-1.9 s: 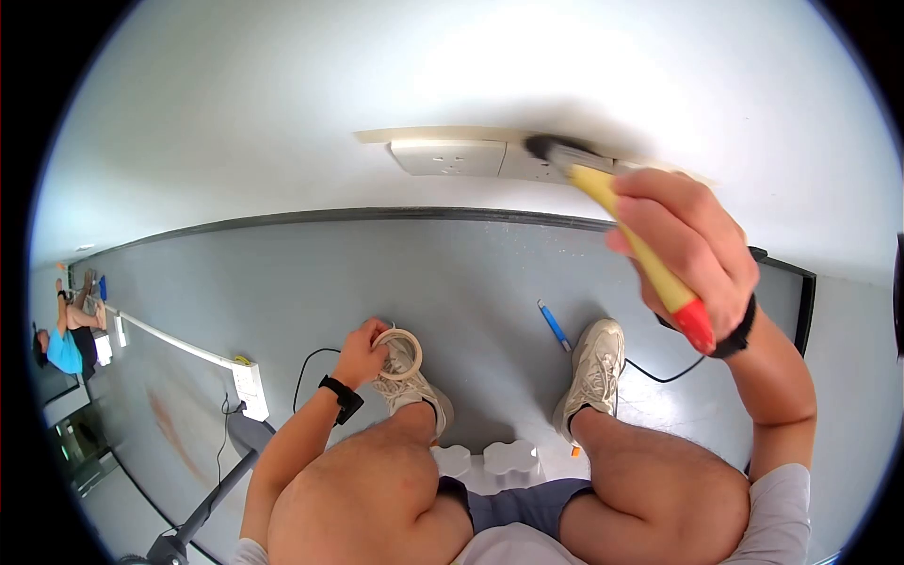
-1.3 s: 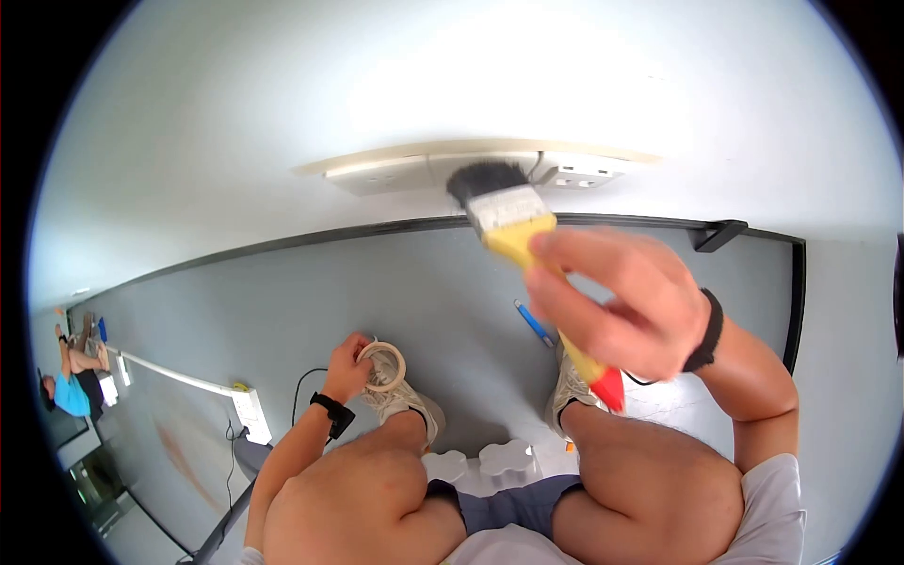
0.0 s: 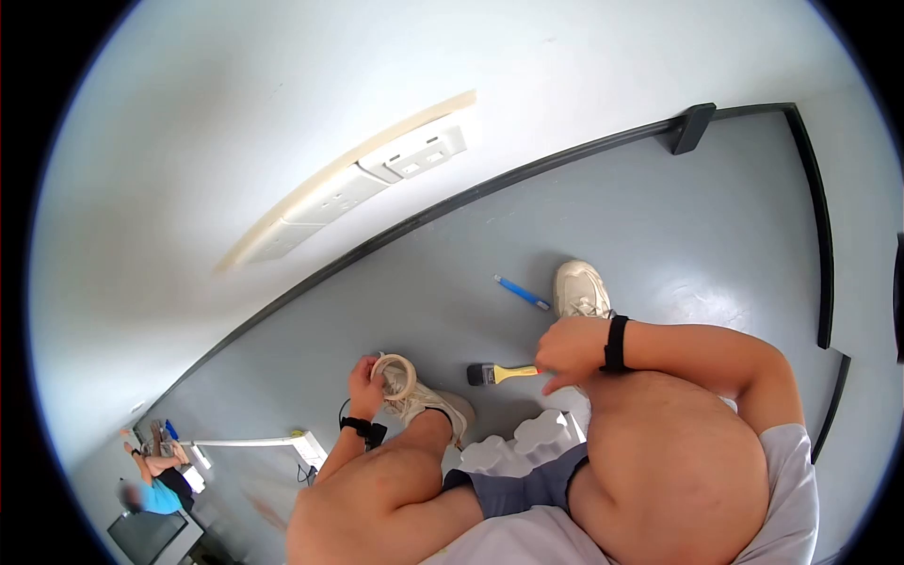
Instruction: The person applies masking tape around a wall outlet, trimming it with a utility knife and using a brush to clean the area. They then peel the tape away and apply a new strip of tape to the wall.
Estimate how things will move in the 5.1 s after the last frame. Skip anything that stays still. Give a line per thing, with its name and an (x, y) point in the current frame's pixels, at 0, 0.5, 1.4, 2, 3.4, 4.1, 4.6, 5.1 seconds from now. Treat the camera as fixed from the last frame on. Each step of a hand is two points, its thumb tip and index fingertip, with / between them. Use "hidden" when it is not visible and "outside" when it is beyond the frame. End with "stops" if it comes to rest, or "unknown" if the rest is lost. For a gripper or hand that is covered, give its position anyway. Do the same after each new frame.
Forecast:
roll of beige masking tape: (393, 377) (394, 376) (433, 304) (501, 342) (511, 203) (520, 190) (505, 152) (507, 167)
left hand: (379, 371)/(382, 361) (381, 371)/(383, 361) (433, 330)/(435, 314) (498, 370)/(490, 361) (524, 228)/(521, 208) (494, 186)/(476, 182) (445, 142)/(428, 146) (450, 126)/(427, 151)
right hand: (546, 385)/(559, 362) (547, 315)/(566, 318) (491, 263)/(503, 264) (589, 269)/(595, 273) (519, 174)/(518, 170) (510, 153)/(511, 148) (486, 111)/(501, 110) (474, 105)/(495, 110)

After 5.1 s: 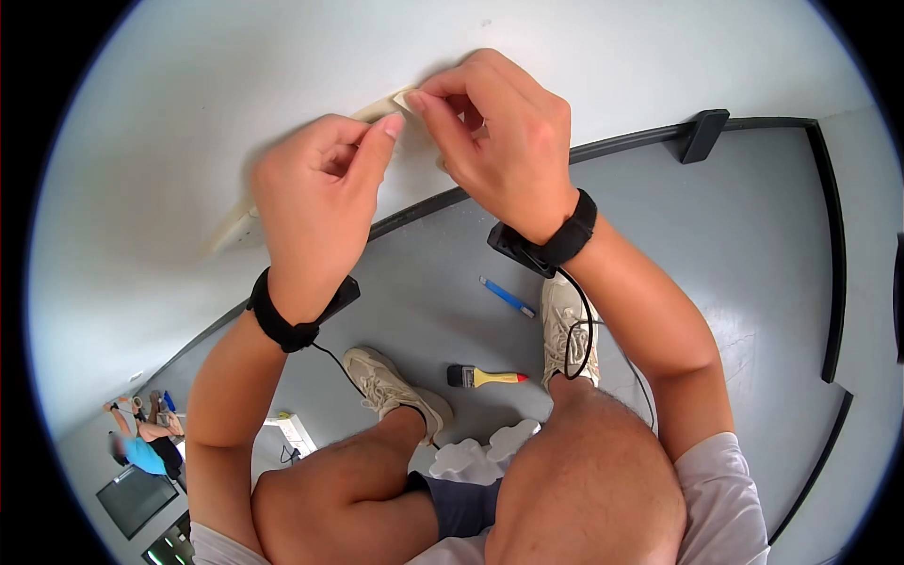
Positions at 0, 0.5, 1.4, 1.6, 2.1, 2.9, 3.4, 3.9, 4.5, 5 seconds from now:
roll of beige masking tape: (451, 158) (453, 157) (457, 154) (457, 155) (481, 147) (481, 193) (479, 232) (492, 248) (492, 249) (483, 240)
left hand: (395, 119)/(378, 143) (399, 114)/(381, 143) (393, 164)/(400, 110) (385, 175)/(398, 108) (387, 183)/(412, 100) (393, 180)/(393, 139) (410, 136)/(418, 154) (420, 142)/(419, 140) (424, 196)/(421, 172) (388, 138)/(405, 116)
right hand: (418, 97)/(437, 101) (417, 97)/(435, 100) (421, 90)/(470, 94) (425, 96)/(482, 97) (503, 155)/(536, 134) (459, 229)/(496, 190) (448, 280)/(493, 260) (449, 293)/(487, 279) (453, 298)/(491, 280) (454, 279)/(492, 248)

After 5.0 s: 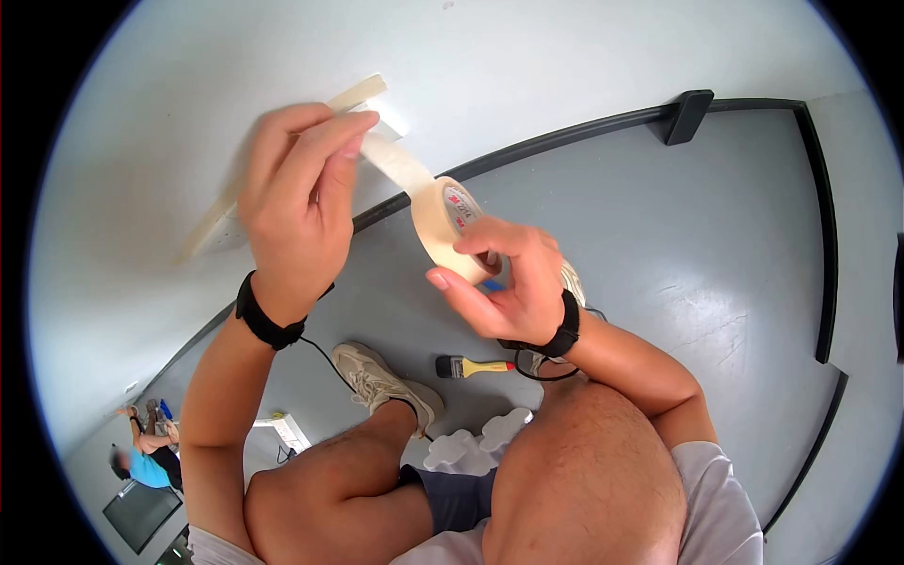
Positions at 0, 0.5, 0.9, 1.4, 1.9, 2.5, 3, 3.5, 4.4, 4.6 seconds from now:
roll of beige masking tape: (456, 230) (471, 231) (471, 230) (465, 222) (439, 195) (442, 216) (460, 198) (455, 226) (464, 217) (463, 206)
left hand: (352, 131)/(367, 108) (388, 190)/(380, 163) (373, 169)/(368, 159) (358, 178)/(359, 179) (393, 201)/(385, 201) (379, 242)/(357, 188) (507, 233)/(467, 190) (472, 231)/(476, 221) (483, 214)/(495, 208) (481, 208)/(492, 205)
right hand: (429, 272)/(466, 239) (448, 261)/(480, 234) (450, 267)/(485, 237) (442, 236)/(480, 207) (453, 202)/(473, 167) (438, 167)/(424, 154) (454, 141)/(402, 128) (388, 116)/(386, 108) (411, 97)/(410, 94) (404, 92)/(403, 90)

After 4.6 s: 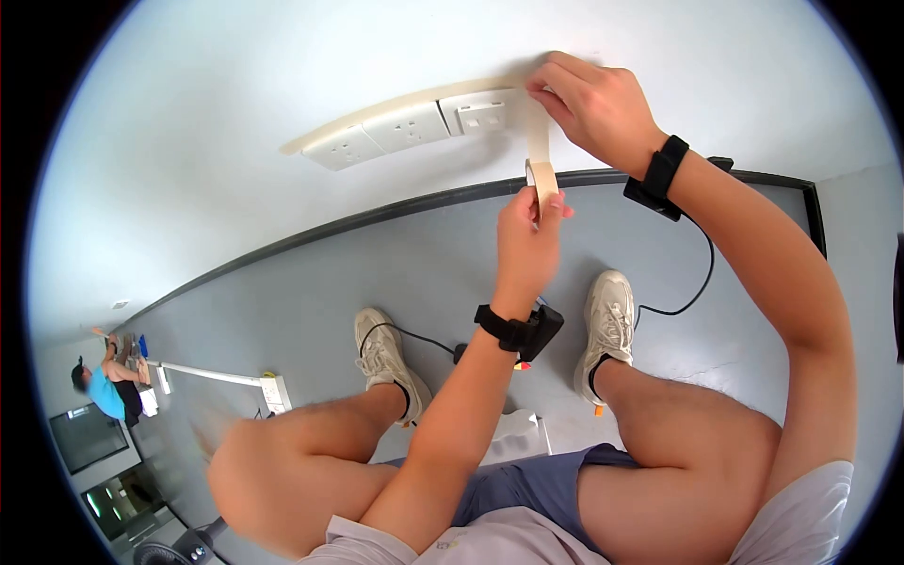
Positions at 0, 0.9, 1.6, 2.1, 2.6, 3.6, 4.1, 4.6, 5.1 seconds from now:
roll of beige masking tape: (542, 188) (535, 176) (535, 172) (537, 171) (538, 171) (536, 172) (533, 170) stops
left hand: (559, 190)/(562, 194) (553, 172)/(557, 179) (552, 168)/(553, 172) (552, 166)/(556, 176) (555, 168)/(556, 174) (554, 168)/(556, 175) (551, 166)/(553, 173) stops
right hand: (541, 87)/(544, 85) (541, 84)/(544, 77) (541, 84)/(547, 77) (545, 83)/(543, 78) (534, 80)/(549, 73) (534, 77)/(565, 77) (533, 77)/(561, 80) (531, 102)/(562, 101) (533, 120)/(546, 119)

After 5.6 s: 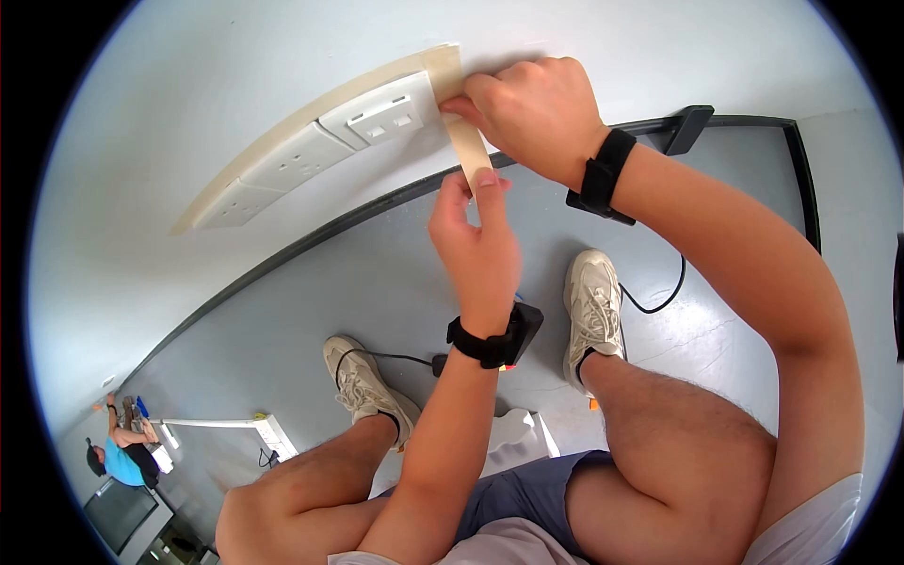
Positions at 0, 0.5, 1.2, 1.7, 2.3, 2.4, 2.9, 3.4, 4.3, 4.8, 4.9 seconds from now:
left hand: (488, 163)/(499, 178) (470, 143)/(493, 171) (495, 167)/(490, 168) (497, 172)/(473, 160) (499, 178)/(465, 163) (493, 182)/(453, 164) (372, 341)/(364, 320) (260, 457)/(266, 463) (287, 468)/(280, 479) (295, 475)/(294, 478) (295, 473)/(294, 476)
right hand: (459, 106)/(488, 103) (446, 104)/(498, 106) (447, 116)/(491, 115) (446, 118)/(493, 121) (450, 116)/(499, 120) (450, 115)/(500, 120) (493, 107)/(496, 114) (604, 249)/(608, 233) (582, 271)/(580, 250) (570, 279)/(568, 259) (569, 280)/(566, 260)

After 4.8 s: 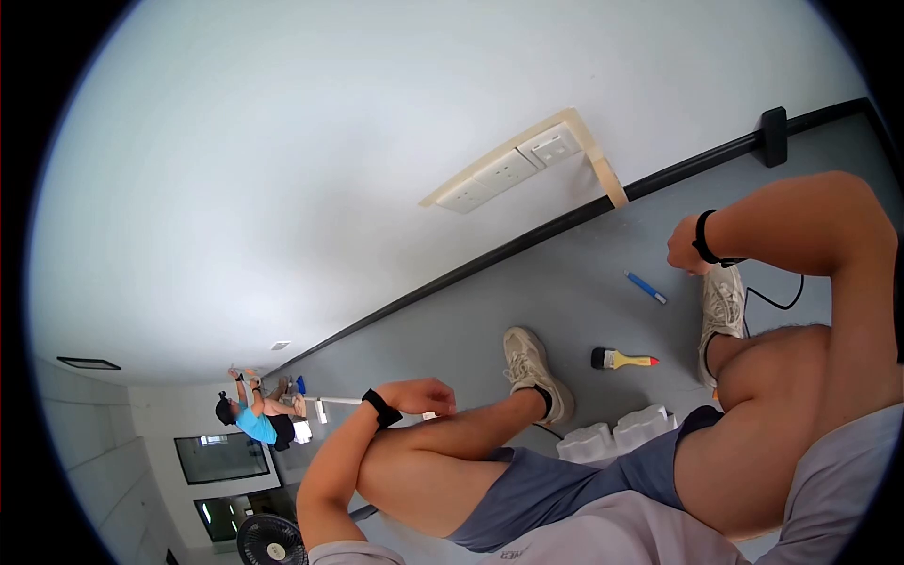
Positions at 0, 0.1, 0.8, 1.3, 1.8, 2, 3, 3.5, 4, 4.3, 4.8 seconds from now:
left hand: (452, 408)/(448, 414) (453, 406)/(450, 412) (456, 400)/(447, 409) (458, 402)/(449, 410) (462, 403)/(455, 408) (459, 402)/(454, 407) (460, 401)/(454, 406) (462, 361)/(465, 353) (510, 248)/(505, 244) (577, 231)/(573, 223) (601, 179)/(603, 194)
right hand: (694, 271)/(693, 257) (693, 272)/(692, 258) (697, 270)/(696, 256) (698, 271)/(697, 256) (697, 270)/(696, 257) (698, 271)/(696, 257) (702, 271)/(701, 259) (701, 269)/(699, 256) (687, 270)/(687, 259) (700, 252)/(704, 238) (673, 285)/(665, 278)

